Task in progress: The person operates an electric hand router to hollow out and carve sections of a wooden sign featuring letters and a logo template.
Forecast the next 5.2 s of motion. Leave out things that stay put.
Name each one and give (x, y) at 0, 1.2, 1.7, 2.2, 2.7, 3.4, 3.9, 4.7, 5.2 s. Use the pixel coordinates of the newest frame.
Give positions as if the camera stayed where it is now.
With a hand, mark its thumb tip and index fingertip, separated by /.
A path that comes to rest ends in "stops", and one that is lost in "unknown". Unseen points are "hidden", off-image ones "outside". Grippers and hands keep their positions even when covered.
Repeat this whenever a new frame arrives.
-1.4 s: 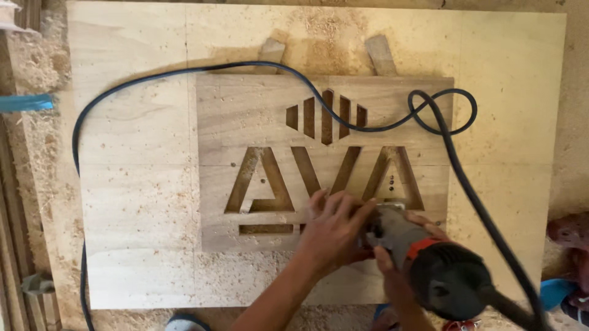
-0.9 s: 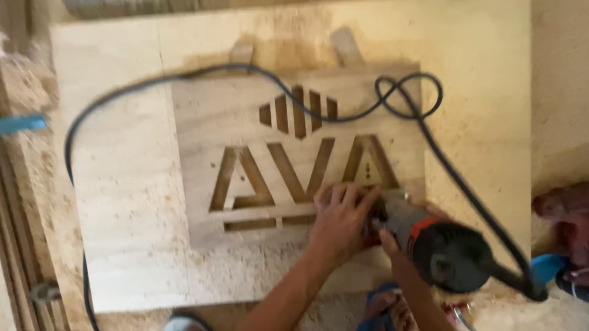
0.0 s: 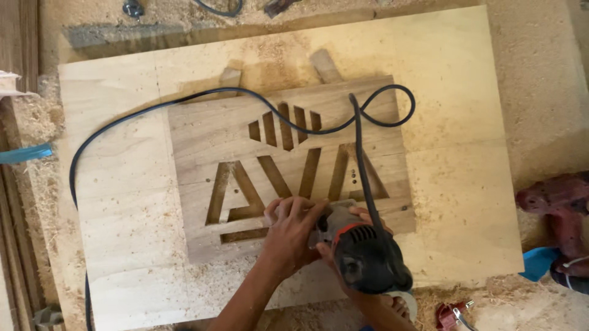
grey and black corded hand router: (357, 246) (456, 231) (405, 233) (405, 238) (374, 246) (356, 256) (317, 264) (321, 254) (348, 244)
left hand: (321, 255)/(324, 203) (372, 276)/(367, 202) (339, 271)/(325, 221) (340, 268)/(328, 221) (326, 261)/(312, 201) (324, 264)/(311, 209) (295, 279)/(283, 216) (300, 267)/(294, 208) (321, 258)/(317, 204)
right hand: (322, 243)/(349, 219) (438, 233)/(434, 204) (393, 231)/(386, 203) (381, 241)/(393, 212) (341, 243)/(376, 218) (314, 260)/(343, 217) (275, 272)/(305, 228) (290, 262)/(313, 216) (317, 255)/(344, 210)

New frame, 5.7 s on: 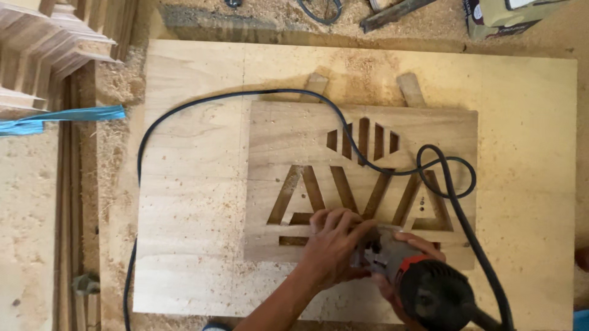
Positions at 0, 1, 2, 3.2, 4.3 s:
grey and black corded hand router: (413, 274) (374, 281) (442, 269) (415, 269) (355, 280)
left hand: (370, 278)/(372, 224) (344, 280)/(348, 224) (362, 276)/(359, 216) (335, 291)/(337, 220) (316, 281)/(311, 221)
right hand: (375, 274)/(408, 239) outside/(419, 278) (406, 250)/(431, 245) (404, 263)/(420, 239) (317, 260)/(363, 248)

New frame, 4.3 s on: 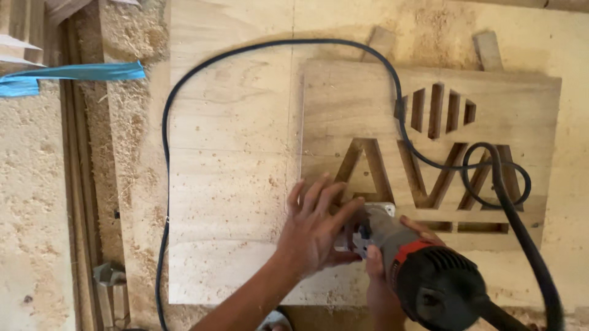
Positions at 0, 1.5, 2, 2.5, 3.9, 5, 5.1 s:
grey and black corded hand router: (412, 263) (419, 251) (426, 251) (387, 250) (391, 255) stops
left hand: (363, 264)/(359, 201) (360, 252)/(373, 191) (373, 253)/(377, 194) (339, 252)/(349, 193) (339, 241)/(344, 185) (340, 237)/(337, 186) (342, 240)/(339, 187)
right hand: (371, 242)/(426, 229) (374, 239)/(412, 223) (384, 234)/(417, 220) (367, 246)/(392, 222) (435, 236)/(467, 228) stops

